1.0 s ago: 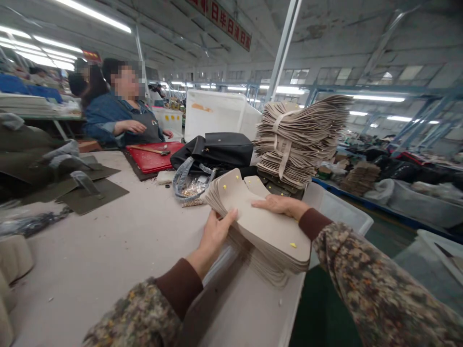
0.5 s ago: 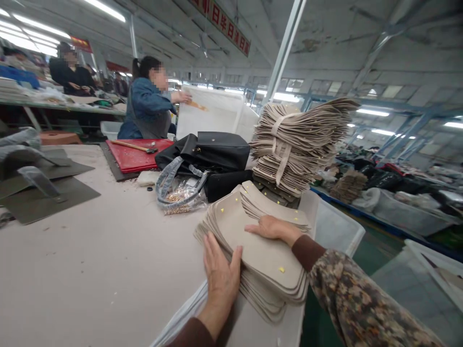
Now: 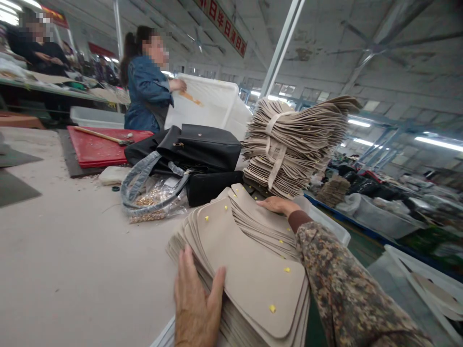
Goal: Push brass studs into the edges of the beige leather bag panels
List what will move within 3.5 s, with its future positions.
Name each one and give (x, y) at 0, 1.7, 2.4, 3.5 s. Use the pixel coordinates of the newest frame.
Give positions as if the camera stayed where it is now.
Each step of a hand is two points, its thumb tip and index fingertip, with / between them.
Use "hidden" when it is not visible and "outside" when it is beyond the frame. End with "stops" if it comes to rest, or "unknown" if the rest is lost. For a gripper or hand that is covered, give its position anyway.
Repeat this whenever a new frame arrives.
stack of beige leather panels: (242, 265) (238, 260) (234, 257) (240, 258)
right hand: (254, 202)/(262, 207) (240, 222)/(240, 211) (257, 213)/(257, 210) (257, 205)/(259, 205)

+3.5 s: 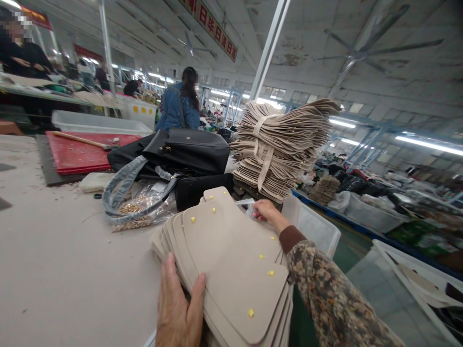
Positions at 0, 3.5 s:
stack of beige leather panels: (228, 262) (218, 253)
right hand: (248, 207)/(250, 207) (200, 195)/(208, 203)

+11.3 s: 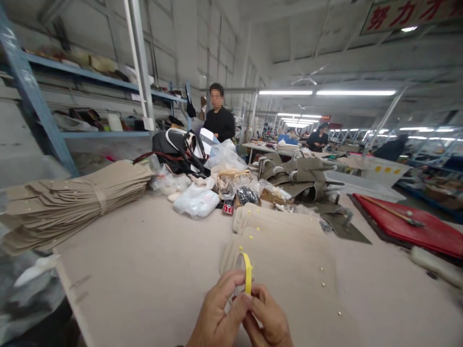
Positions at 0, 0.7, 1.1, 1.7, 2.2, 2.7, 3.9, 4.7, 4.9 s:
roll of yellow tape: (244, 276) (247, 288) (257, 289) (272, 289) (287, 302) (278, 294) (284, 292) (303, 319) (302, 319)
left hand: (247, 300)/(252, 286) (254, 314)/(259, 322) unknown

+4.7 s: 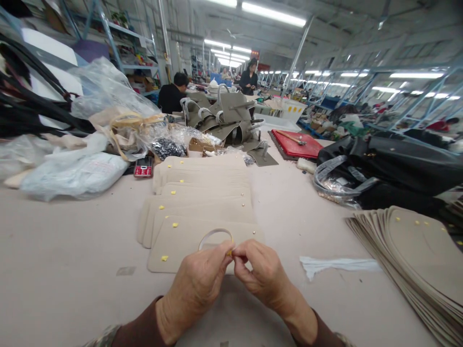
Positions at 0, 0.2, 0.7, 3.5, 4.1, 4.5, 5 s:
roll of yellow tape: (216, 245) (217, 244) (225, 233) (218, 230) (218, 220) stops
left hand: (227, 259)/(234, 250) (230, 254)/(234, 262) (239, 249)/(239, 253) (232, 239)/(236, 247) (229, 232)/(229, 236) stops
right hand: (241, 256)/(234, 263) (244, 253)/(238, 259) (258, 230)/(260, 237) (241, 237)/(239, 247) (253, 224)/(254, 230) (250, 228)/(248, 235) (253, 232)/(250, 234)

